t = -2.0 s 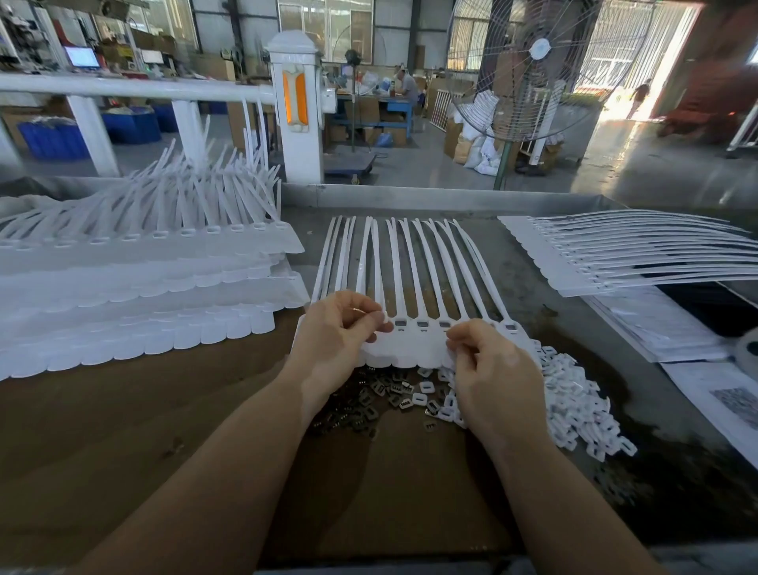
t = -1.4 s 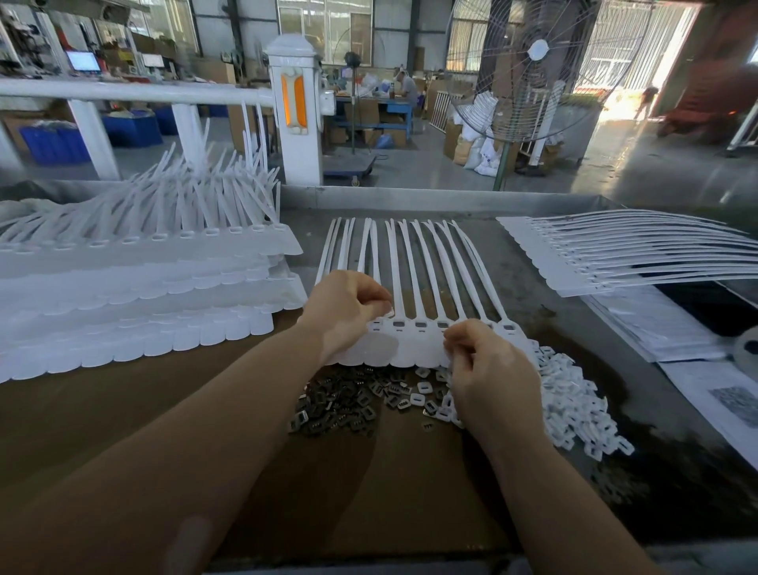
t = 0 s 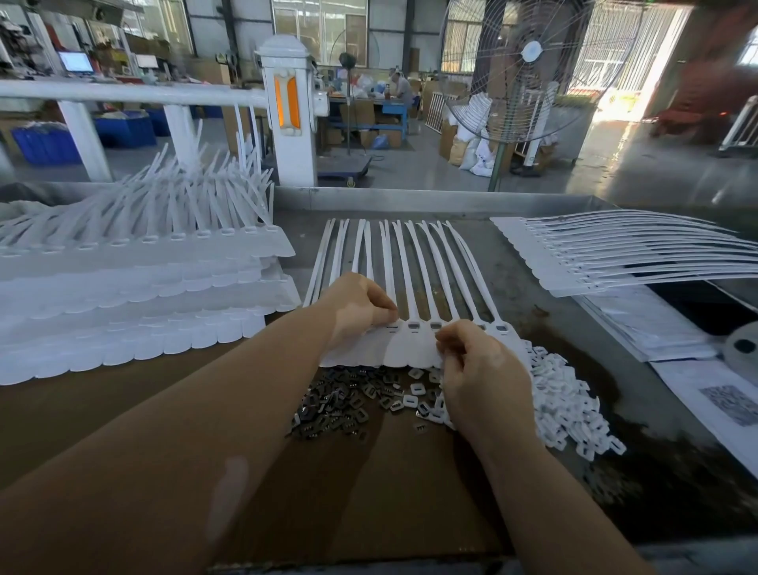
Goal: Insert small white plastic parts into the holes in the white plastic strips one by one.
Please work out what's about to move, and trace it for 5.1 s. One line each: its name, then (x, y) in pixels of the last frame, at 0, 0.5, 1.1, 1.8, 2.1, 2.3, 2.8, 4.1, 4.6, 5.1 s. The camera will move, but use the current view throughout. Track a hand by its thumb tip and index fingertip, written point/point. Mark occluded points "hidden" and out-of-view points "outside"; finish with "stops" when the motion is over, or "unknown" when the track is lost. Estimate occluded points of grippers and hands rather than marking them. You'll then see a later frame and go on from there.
small white plastic insert: (418, 389) (418, 389) (418, 389) (418, 389) (418, 389) (418, 389) (418, 389) (418, 389) (416, 387) (386, 318)
left hand: (399, 313)/(400, 312) (399, 312)/(398, 312) (394, 306)/(392, 308) (400, 319)/(399, 317) (399, 321)/(395, 307) (397, 320)/(397, 310) (390, 321)/(396, 309) (408, 364)/(429, 369) (422, 378)/(418, 381) (386, 318)/(394, 304)

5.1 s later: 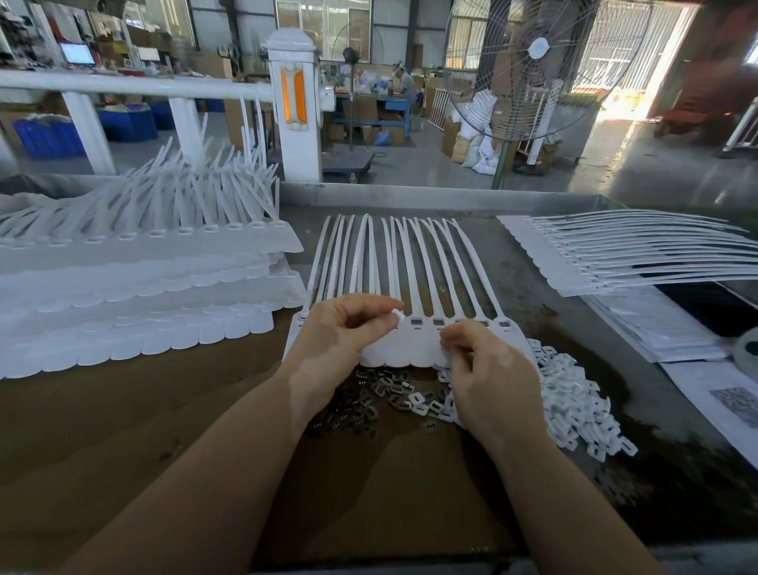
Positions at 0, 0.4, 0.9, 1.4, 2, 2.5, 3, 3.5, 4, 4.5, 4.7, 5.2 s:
small white plastic insert: (398, 315) (389, 310) (392, 318) (397, 317) (389, 314) (390, 318) (318, 290) (300, 309) (281, 329) stops
left hand: (398, 316)/(406, 302) (389, 312)/(396, 304) (392, 318)/(409, 305) (388, 315)/(401, 308) (381, 307)/(388, 316) (381, 312)/(387, 322) (312, 286)/(313, 288) (267, 322)/(282, 317) (394, 348)/(412, 350) (430, 397)/(436, 399) (420, 386)/(432, 384) (423, 394)/(432, 385)

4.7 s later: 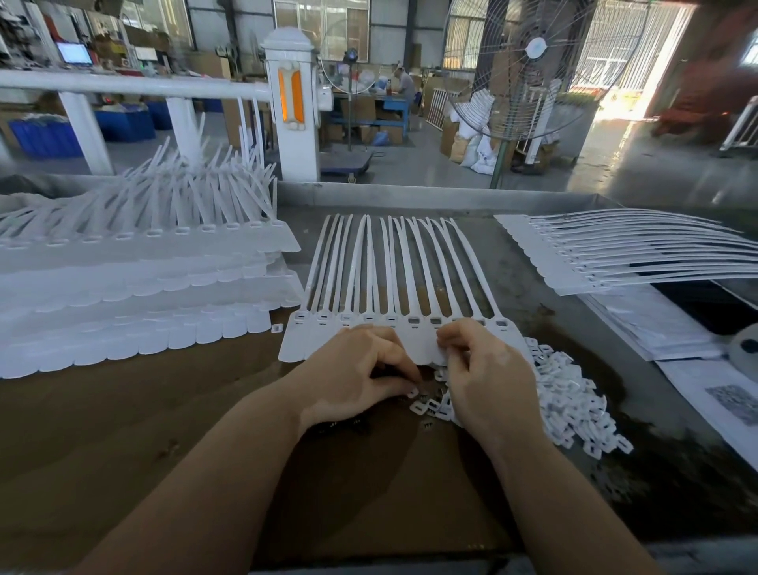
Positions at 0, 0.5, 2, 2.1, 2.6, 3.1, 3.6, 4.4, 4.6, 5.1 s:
small white plastic insert: (413, 392) (415, 394) (415, 312) (415, 312) hidden hidden hidden hidden hidden hidden
small white plastic insert: hidden hidden hidden hidden (419, 407) (419, 407) (419, 407) (403, 352) (400, 340) (400, 334)
left hand: (417, 384)/(429, 382) (420, 392)/(429, 383) (412, 312)/(418, 307) (414, 308)/(419, 306) (418, 316)/(420, 310) (412, 314)/(410, 303) (432, 382)/(437, 376) (412, 349)/(414, 343) (405, 349)/(409, 331) (401, 338)/(409, 328)

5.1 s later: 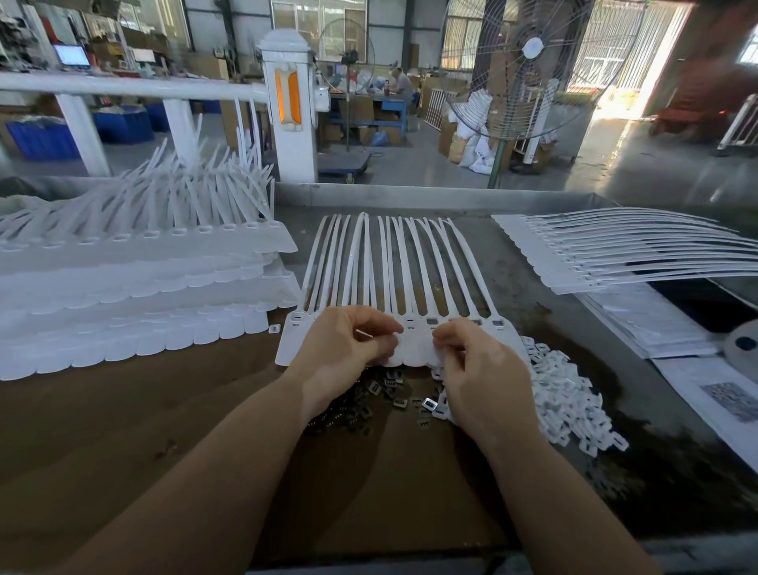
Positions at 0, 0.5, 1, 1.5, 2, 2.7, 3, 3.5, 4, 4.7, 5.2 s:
small white plastic insert: (397, 334) (424, 310) hidden hidden hidden hidden hidden hidden hidden hidden hidden
small white plastic insert: hidden hidden hidden hidden hidden hidden hidden hidden (427, 338) (423, 333) (435, 311)
left hand: (397, 339)/(406, 328) (425, 307)/(427, 309) (434, 317)/(430, 311) (433, 318)/(414, 302) (423, 313)/(429, 312) (461, 386)/(470, 382) (463, 376)/(467, 356) (456, 372)/(460, 368) (428, 331)/(429, 333) (425, 335)/(426, 324) (436, 309)/(442, 305)
right hand: (441, 336)/(431, 331) (442, 337)/(432, 330) (442, 339)/(432, 328) (443, 337)/(433, 331) (450, 335)/(435, 327) (474, 331)/(453, 321) (474, 334)/(452, 322) (467, 336)/(449, 326) (430, 341)/(425, 330) (447, 344)/(435, 332) (446, 353)/(437, 345)

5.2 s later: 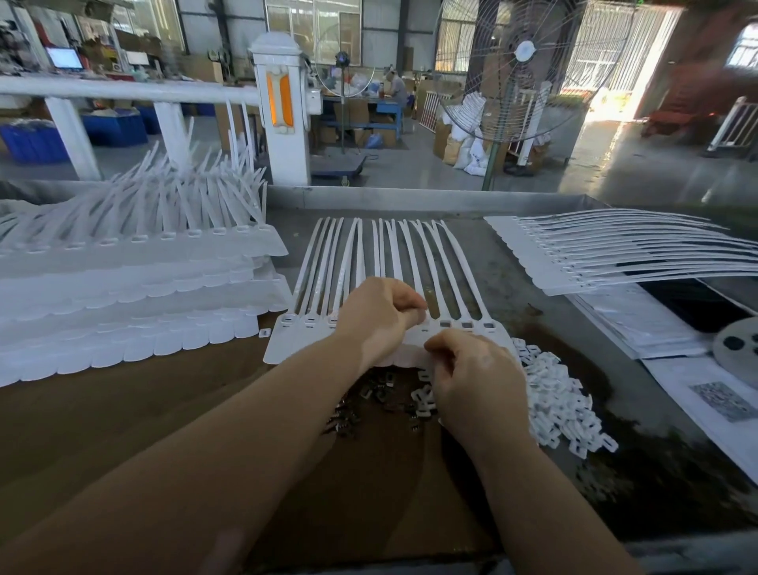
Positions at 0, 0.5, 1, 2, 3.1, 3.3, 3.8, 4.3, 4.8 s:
left hand: (426, 311)/(432, 307) (440, 312)/(449, 316) (445, 315)/(450, 319) (450, 318)/(438, 313) (448, 324)/(443, 313) (445, 325)/(445, 318) (438, 322)/(440, 316) (451, 396)/(440, 384) (421, 341)/(420, 338)
right hand: (436, 355)/(427, 347) (437, 353)/(429, 348) (442, 356)/(432, 351) (440, 355)/(430, 350) (445, 357)/(432, 351) (444, 354)/(432, 347) (454, 338)/(439, 328) (459, 341)/(441, 329) (457, 345)/(442, 335)

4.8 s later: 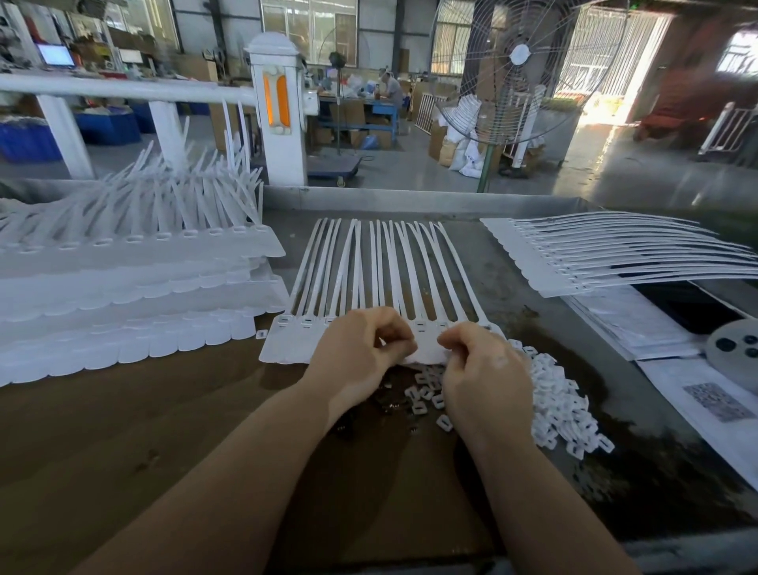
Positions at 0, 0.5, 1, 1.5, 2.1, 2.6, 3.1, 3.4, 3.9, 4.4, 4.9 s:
small white plastic insert: (416, 343) (418, 342) (421, 345) (416, 340) (426, 324) (433, 312) (467, 320) hidden hidden hidden hidden
left hand: (420, 343)/(419, 340) (419, 341)/(423, 336) (420, 345)/(423, 339) (415, 331)/(415, 329) (407, 335)/(412, 329) (434, 313)/(435, 300) (470, 316)/(471, 304) (467, 320)/(475, 308) (466, 321)/(470, 307) stops
right hand: (455, 347)/(440, 337) (424, 352)/(416, 347) (435, 354)/(420, 350) (431, 352)/(416, 346) (431, 354)/(417, 350) (439, 362)/(427, 356) (447, 363)/(433, 364) (446, 362)/(432, 363) (445, 354)/(431, 359) stops

